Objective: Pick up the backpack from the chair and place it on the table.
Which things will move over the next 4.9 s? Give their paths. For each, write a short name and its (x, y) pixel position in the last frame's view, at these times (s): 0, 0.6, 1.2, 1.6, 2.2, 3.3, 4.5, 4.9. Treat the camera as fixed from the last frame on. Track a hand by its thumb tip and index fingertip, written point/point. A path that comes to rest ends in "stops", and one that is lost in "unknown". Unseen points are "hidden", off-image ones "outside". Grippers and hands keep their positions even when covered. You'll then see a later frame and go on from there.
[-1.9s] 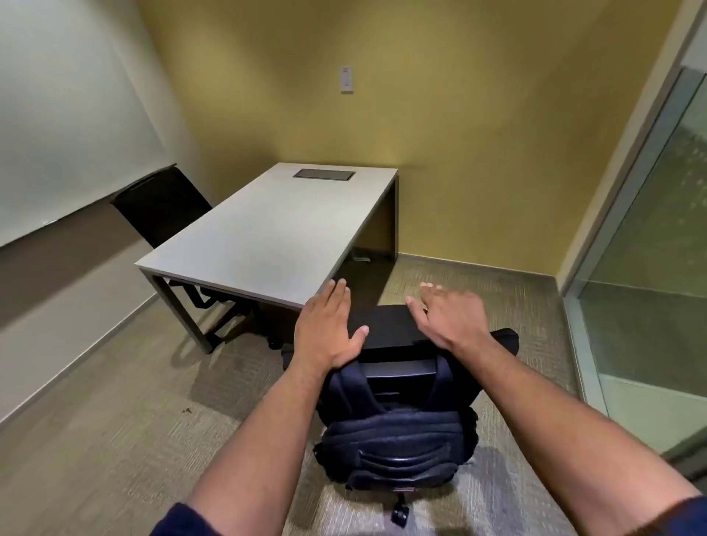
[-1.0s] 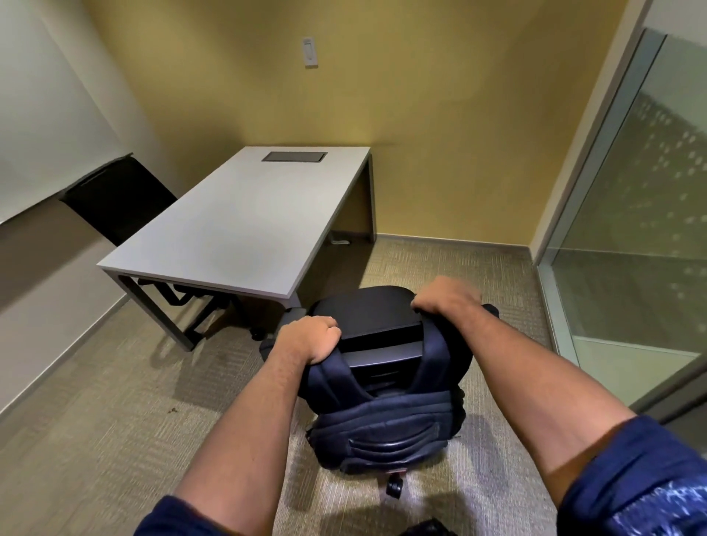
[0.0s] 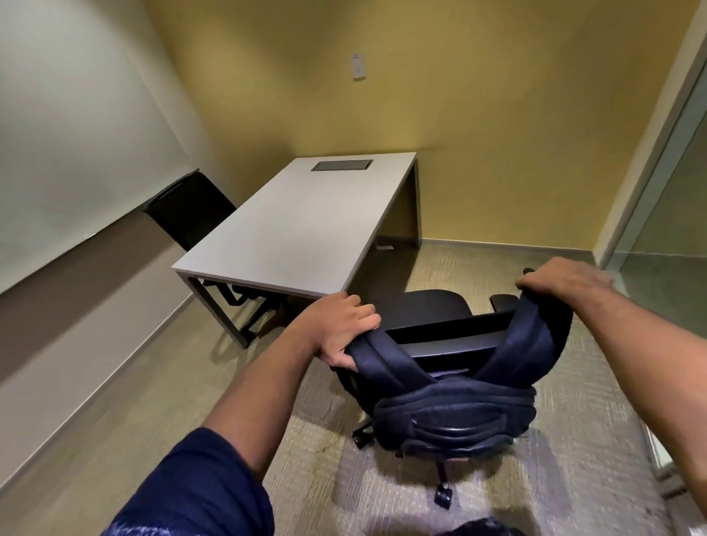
black backpack with red logo: (453, 407) (443, 416) (522, 459) (595, 481) outside (678, 266) (593, 124) (542, 101)
left hand: (362, 368)/(367, 326) (353, 363)/(342, 321) (429, 440)/(393, 394) (446, 460)/(464, 421) (635, 364)/(618, 352) (666, 188)/(655, 183) (555, 122)/(550, 102) (509, 98)/(492, 86)
right hand: (517, 281)/(542, 288) (525, 289)/(545, 299) (570, 301)/(581, 312) (604, 310)/(614, 321) outside (688, 217)/(676, 203) (559, 107)/(561, 104) (509, 85)/(512, 86)

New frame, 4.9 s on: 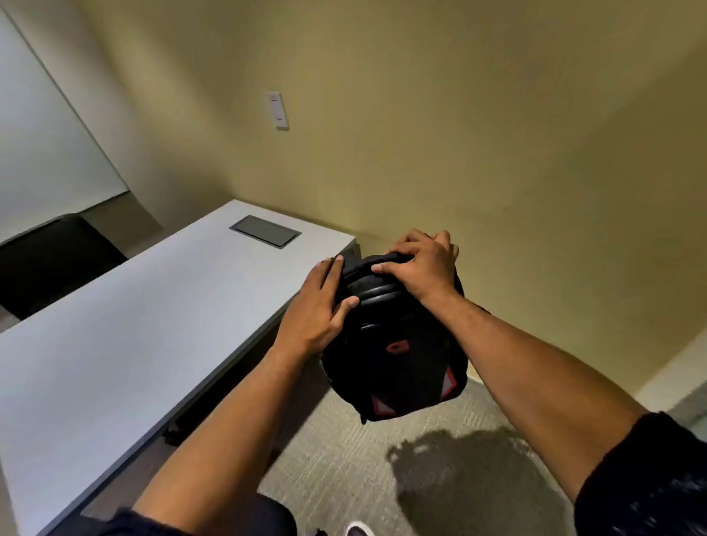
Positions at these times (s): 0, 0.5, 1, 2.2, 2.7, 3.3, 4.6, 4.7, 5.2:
black backpack with red logo: (395, 343) (324, 261) (297, 210) (270, 214) (273, 209) (283, 205) (303, 206) (302, 205) (295, 199)
left hand: (354, 294)/(338, 255) (274, 195)/(270, 180) (249, 146)/(250, 138) (239, 151)/(231, 142) (247, 138)/(244, 150) (267, 146)/(260, 131) (286, 153)/(281, 137) (285, 155)/(279, 137) (250, 177)/(242, 162)
right hand: (369, 262)/(386, 257) (292, 176)/(309, 174) (269, 137)/(281, 135) (256, 138)/(257, 135) (258, 157)/(260, 144) (282, 147)/(283, 143) (304, 149)/(304, 134) (301, 149)/(304, 134) (267, 174)/(271, 158)

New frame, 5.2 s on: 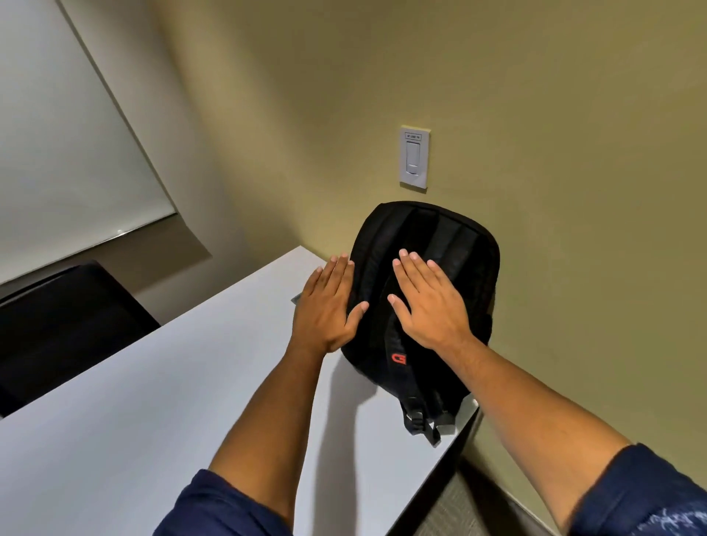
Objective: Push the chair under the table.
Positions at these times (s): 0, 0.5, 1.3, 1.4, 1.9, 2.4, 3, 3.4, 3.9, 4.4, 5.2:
left hand: (362, 299)/(348, 262) (311, 410)/(291, 363) outside/(348, 527) outside outside outside unknown
right hand: (395, 295)/(404, 260) (374, 392)/(389, 351) (459, 532)/(459, 460) outside/(456, 466) outside/(435, 522) outside outside unknown

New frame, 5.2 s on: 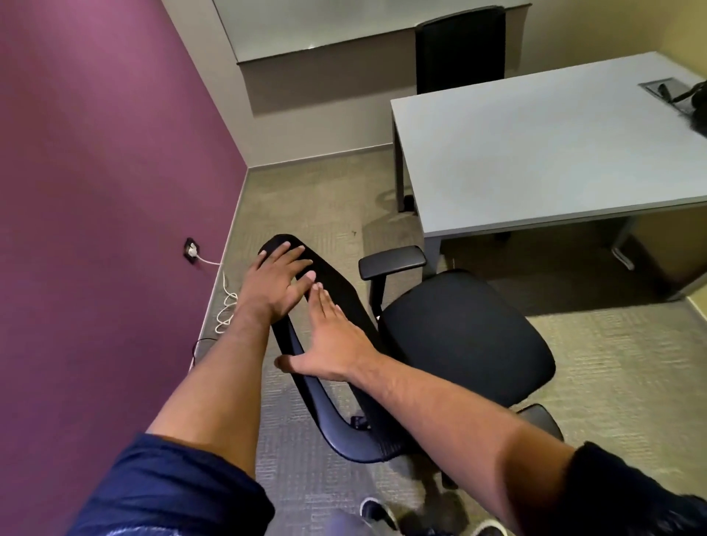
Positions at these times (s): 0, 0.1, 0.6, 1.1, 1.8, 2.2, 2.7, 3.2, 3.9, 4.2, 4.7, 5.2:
black wheeled office chair: (403, 354) (405, 355) (435, 360) (468, 360) (501, 356) (525, 350) (545, 334) (549, 303) (553, 284) (542, 285) (554, 283) (569, 275)
left hand: (310, 271)/(310, 258) (321, 272)/(313, 260) (353, 295)/(346, 267) (432, 346)/(396, 319) (507, 417)/(495, 339) (586, 404)/(559, 324) (690, 381)/(645, 300) outside/(654, 241) outside/(672, 200) outside/(704, 191) outside outside
right hand: (274, 361)/(314, 281) (283, 361)/(321, 286) (316, 369)/(336, 295) (409, 405)/(418, 339) (553, 409)/(571, 363) (643, 373)/(639, 343) outside outside outside outside outside outside

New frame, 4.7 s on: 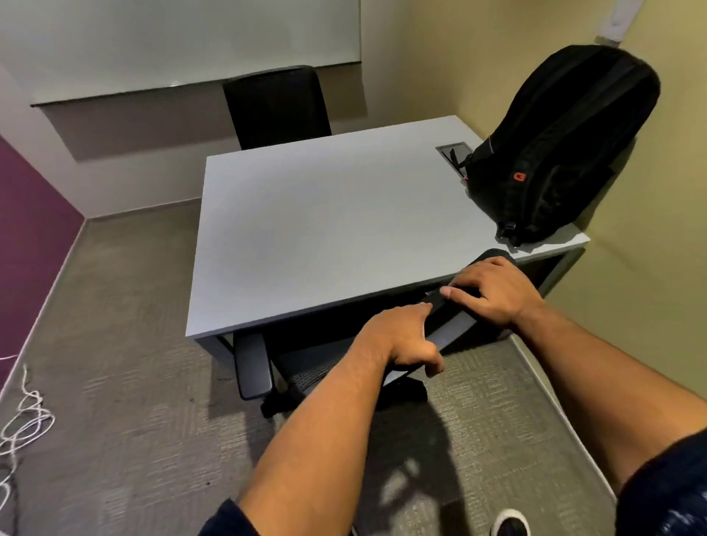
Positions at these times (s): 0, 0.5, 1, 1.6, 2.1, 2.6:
black wheeled office chair: (365, 359) (436, 345) (440, 337) (426, 321) (423, 296) (427, 302)
left hand: (438, 374)/(429, 308) (488, 351)/(480, 297) (474, 353)/(474, 297) (455, 314)/(397, 266) (440, 283)/(386, 231) (442, 277)/(383, 237)
right hand: (443, 286)/(450, 294) (479, 269)/(486, 284) (487, 270)/(501, 288) (462, 258)/(465, 245) (457, 235)/(458, 214) (461, 238)/(461, 213)

